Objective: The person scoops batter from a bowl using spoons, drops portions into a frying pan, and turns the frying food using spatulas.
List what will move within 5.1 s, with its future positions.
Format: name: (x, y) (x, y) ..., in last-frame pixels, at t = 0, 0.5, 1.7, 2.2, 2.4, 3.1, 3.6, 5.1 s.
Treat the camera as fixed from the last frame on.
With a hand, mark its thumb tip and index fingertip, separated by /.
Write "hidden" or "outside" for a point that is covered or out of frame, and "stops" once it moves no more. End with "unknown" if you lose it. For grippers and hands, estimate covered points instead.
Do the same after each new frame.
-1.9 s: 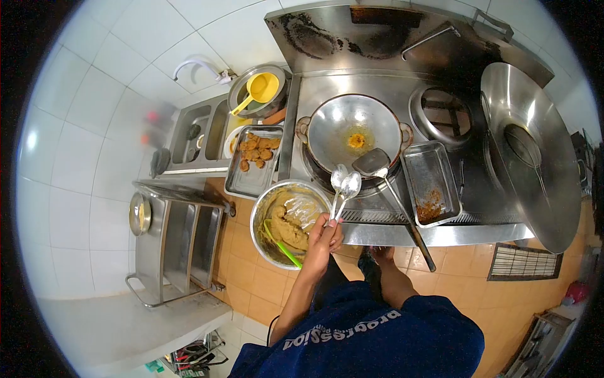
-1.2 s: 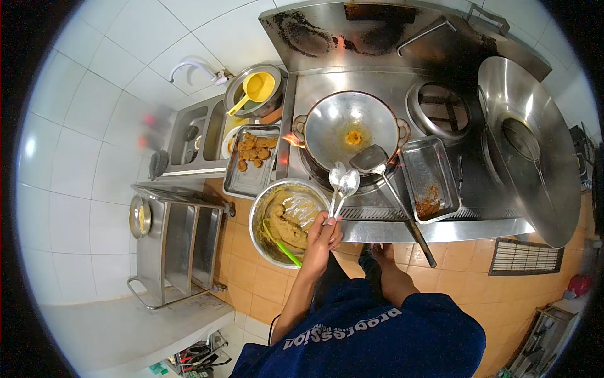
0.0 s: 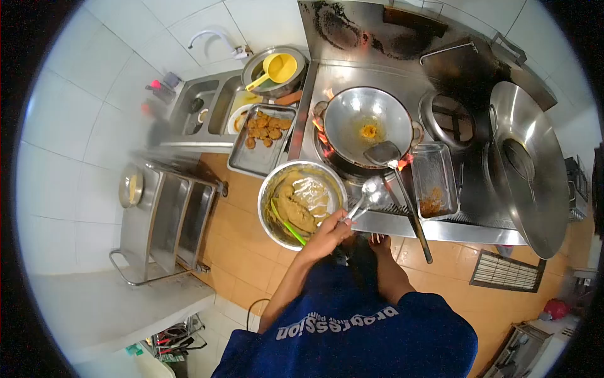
metal spoon: (363, 197) (354, 200) (359, 193) (361, 195) (361, 195) (359, 198) (354, 198) (326, 165)
metal spoon: (369, 203) (360, 207) (365, 203) (367, 204) (366, 205) (365, 207) (361, 208) (335, 170)
long metal spatula with dark handle: (402, 186) (402, 186) (402, 186) (402, 186) (402, 186) (402, 186) (402, 186) (431, 155)
left hand: (350, 218)/(352, 223) (337, 222)/(340, 226) (341, 215)/(345, 220) (342, 216)/(346, 221) (342, 217)/(346, 222) (341, 220)/(345, 225) (338, 224)/(342, 228) (324, 189)/(327, 192)
right hand: (385, 227)/(381, 228) (387, 223)/(382, 226) (390, 220)/(385, 224) (389, 220)/(385, 225) (389, 220)/(384, 225) (390, 222)/(381, 222) (388, 224)/(383, 227) (461, 184)/(462, 170)

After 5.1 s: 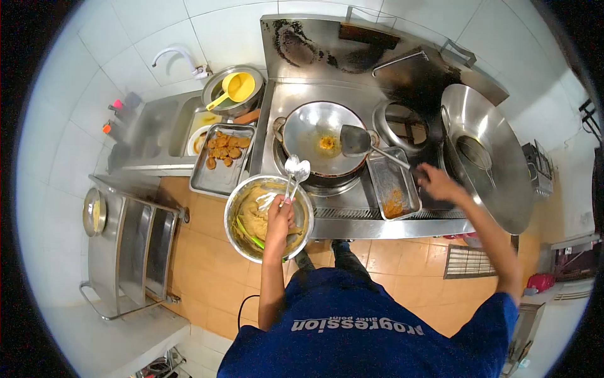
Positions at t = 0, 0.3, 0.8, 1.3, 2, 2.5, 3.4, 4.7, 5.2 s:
metal spoon: (290, 175) (283, 182) (264, 187) (270, 184) (282, 159) (294, 121) (309, 128) (302, 135) (298, 151)
metal spoon: (299, 179) (294, 186) (275, 189) (280, 187) (290, 164) (302, 121) (320, 128) (309, 141) (304, 156)
long metal spatula with dark handle: (389, 157) (383, 142) (359, 150) (367, 143) (365, 148) (372, 145) (371, 140) (369, 130) (374, 149)
round golden fritter: (327, 143) (327, 143) (315, 136) (317, 133) (314, 127) (317, 126) (334, 133) (324, 139) (323, 146)
left hand: (289, 198)/(293, 201) (283, 208)/(288, 209) (267, 211)/(272, 213) (273, 210)/(277, 211) (277, 182)/(278, 185) (298, 133)/(292, 126) (312, 137)/(309, 135) (296, 149)/(293, 147) (290, 166)/(288, 167)
right hand: (420, 179)/(420, 167) (409, 139)/(419, 141) (380, 148)/(377, 151) (387, 144)/(386, 147) (385, 147)/(380, 147) (396, 150)/(389, 148) (395, 143)/(392, 143) (398, 144)/(387, 134) (403, 180)/(401, 167)

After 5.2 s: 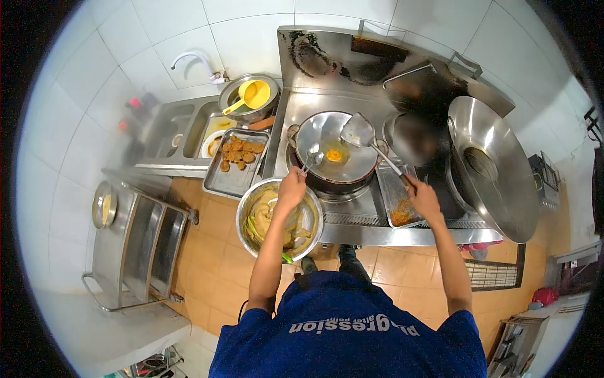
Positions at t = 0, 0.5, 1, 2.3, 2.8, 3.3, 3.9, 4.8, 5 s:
metal spoon: (311, 156) (302, 163) (308, 169) (303, 188) (277, 173) (317, 140) (321, 143) (255, 205) (247, 207)
metal spoon: (316, 162) (308, 170) (315, 175) (312, 191) (333, 174) (362, 139) (346, 134) (287, 217) (284, 206)
long metal spatula with dark handle: (383, 157) (375, 200) (369, 200) stops
left hand: (303, 171)/(300, 172) (296, 182)/(295, 184) (303, 189)/(304, 192) (308, 208)/(309, 213) (267, 189)/(266, 193) (314, 137)/(309, 138) (313, 146)/(307, 146) (241, 208)/(239, 215) (236, 210)/(233, 214)
right hand: (409, 187)/(408, 174) (388, 239)/(394, 232) (385, 238)/(389, 230) (312, 208)/(309, 208) (339, 186)/(336, 187) (370, 136)/(372, 134) (356, 129)/(354, 129) (304, 215)/(305, 214) (296, 209)/(296, 208)

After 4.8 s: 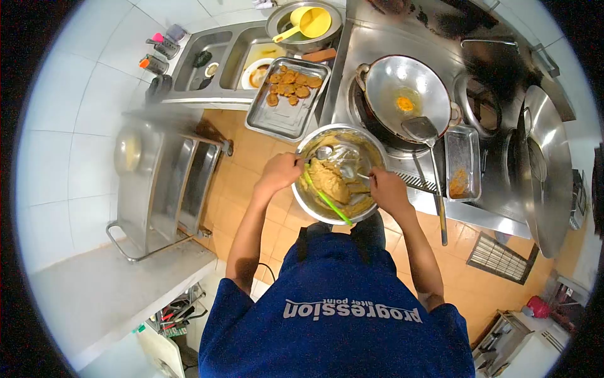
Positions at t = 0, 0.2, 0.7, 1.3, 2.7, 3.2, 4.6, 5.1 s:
metal spoon: (318, 156) (308, 157) (308, 167) (306, 167) (323, 161) (329, 165) stops
metal spoon: (354, 174) (349, 159) (341, 159) (335, 161) (353, 155) (362, 173) (356, 163) (373, 147)
left hand: (301, 159)/(297, 166) (294, 161)/(289, 164) (297, 170)/(292, 167) (298, 170)/(292, 169) (308, 164)/(311, 174) (317, 166)/(318, 177) (318, 169)/(321, 181) (318, 171)/(321, 182)
right hand: (374, 175)/(373, 174) (362, 165)/(362, 163) (353, 155)/(349, 152) (344, 160)/(342, 157) (372, 168)/(370, 165) (384, 192)/(381, 184) (370, 174)/(369, 170) (384, 167)/(382, 164)

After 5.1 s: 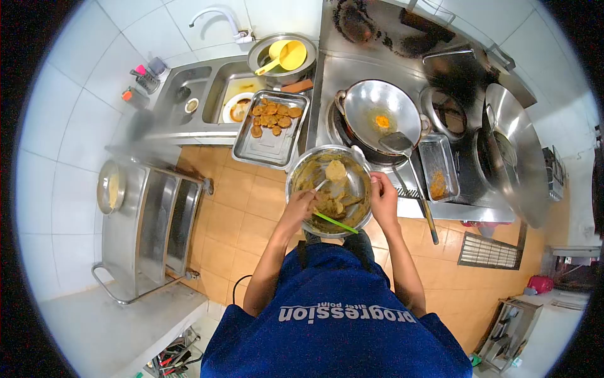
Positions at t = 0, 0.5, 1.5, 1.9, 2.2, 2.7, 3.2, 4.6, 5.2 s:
metal spoon: (326, 180) (321, 180) (321, 183) (321, 178) (316, 178) (311, 181) (397, 168) (350, 152) (336, 152)
metal spoon: (361, 161) (350, 175) (344, 172) (362, 161) (356, 177) (353, 188) (422, 187) (382, 170) (371, 171)
long metal spatula with dark handle: (415, 176) (415, 176) (415, 176) (415, 176) (415, 176) (415, 176) (415, 176) (443, 130) (420, 134)
round golden fritter: (382, 121) (382, 121) (382, 121) (382, 121) (382, 121) (382, 121) (382, 121) (382, 121) (376, 108)
left hand: (314, 189)/(318, 199) (312, 187)/(314, 195) (311, 189)/(313, 199) (310, 187)/(313, 199) (306, 187)/(311, 196) (302, 193)/(307, 199) (393, 180)/(398, 187) (348, 168)/(354, 176) (334, 168)/(341, 176)
right hand: (374, 176)/(371, 175) (365, 185)/(364, 182) (371, 182)/(364, 176) (374, 176)/(371, 176) (368, 189)/(365, 187) (370, 197)/(368, 191) (412, 191)/(412, 194) (470, 131)/(461, 128) (446, 141)/(436, 137)

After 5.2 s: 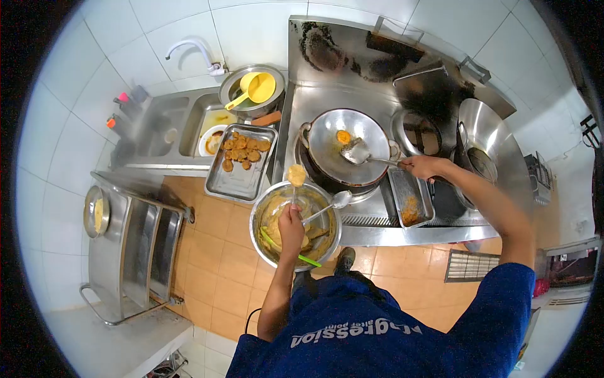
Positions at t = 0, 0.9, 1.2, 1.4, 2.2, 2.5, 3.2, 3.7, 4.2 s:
metal spoon: (294, 188) (301, 191) (301, 192) (302, 192) (309, 191) (315, 193) (357, 195) (394, 199) (399, 203)
metal spoon: (330, 205) (337, 208) (337, 209) (338, 209) (342, 207) (347, 206) (384, 205) (411, 212) (416, 217)
long metal spatula with dark handle: (385, 162) (383, 142) (384, 138) (397, 140) (391, 172) (392, 190) (394, 202) (404, 208) (404, 208)
left hand: (293, 204)/(300, 211) (300, 208)/(306, 214) (299, 208)/(306, 216) (300, 209)/(306, 216) (308, 208)/(315, 214) (314, 209)/(319, 215) (358, 210)/(363, 217) (391, 210)/(394, 217) (396, 214)/(399, 221)
right hand: (411, 168)/(401, 164) (406, 152)/(402, 150) (408, 147)/(402, 144) (422, 151)/(415, 148) (412, 207)/(413, 192) (409, 230)/(416, 219) (404, 235)/(407, 228) (418, 209)/(417, 201) (404, 221)/(402, 214)

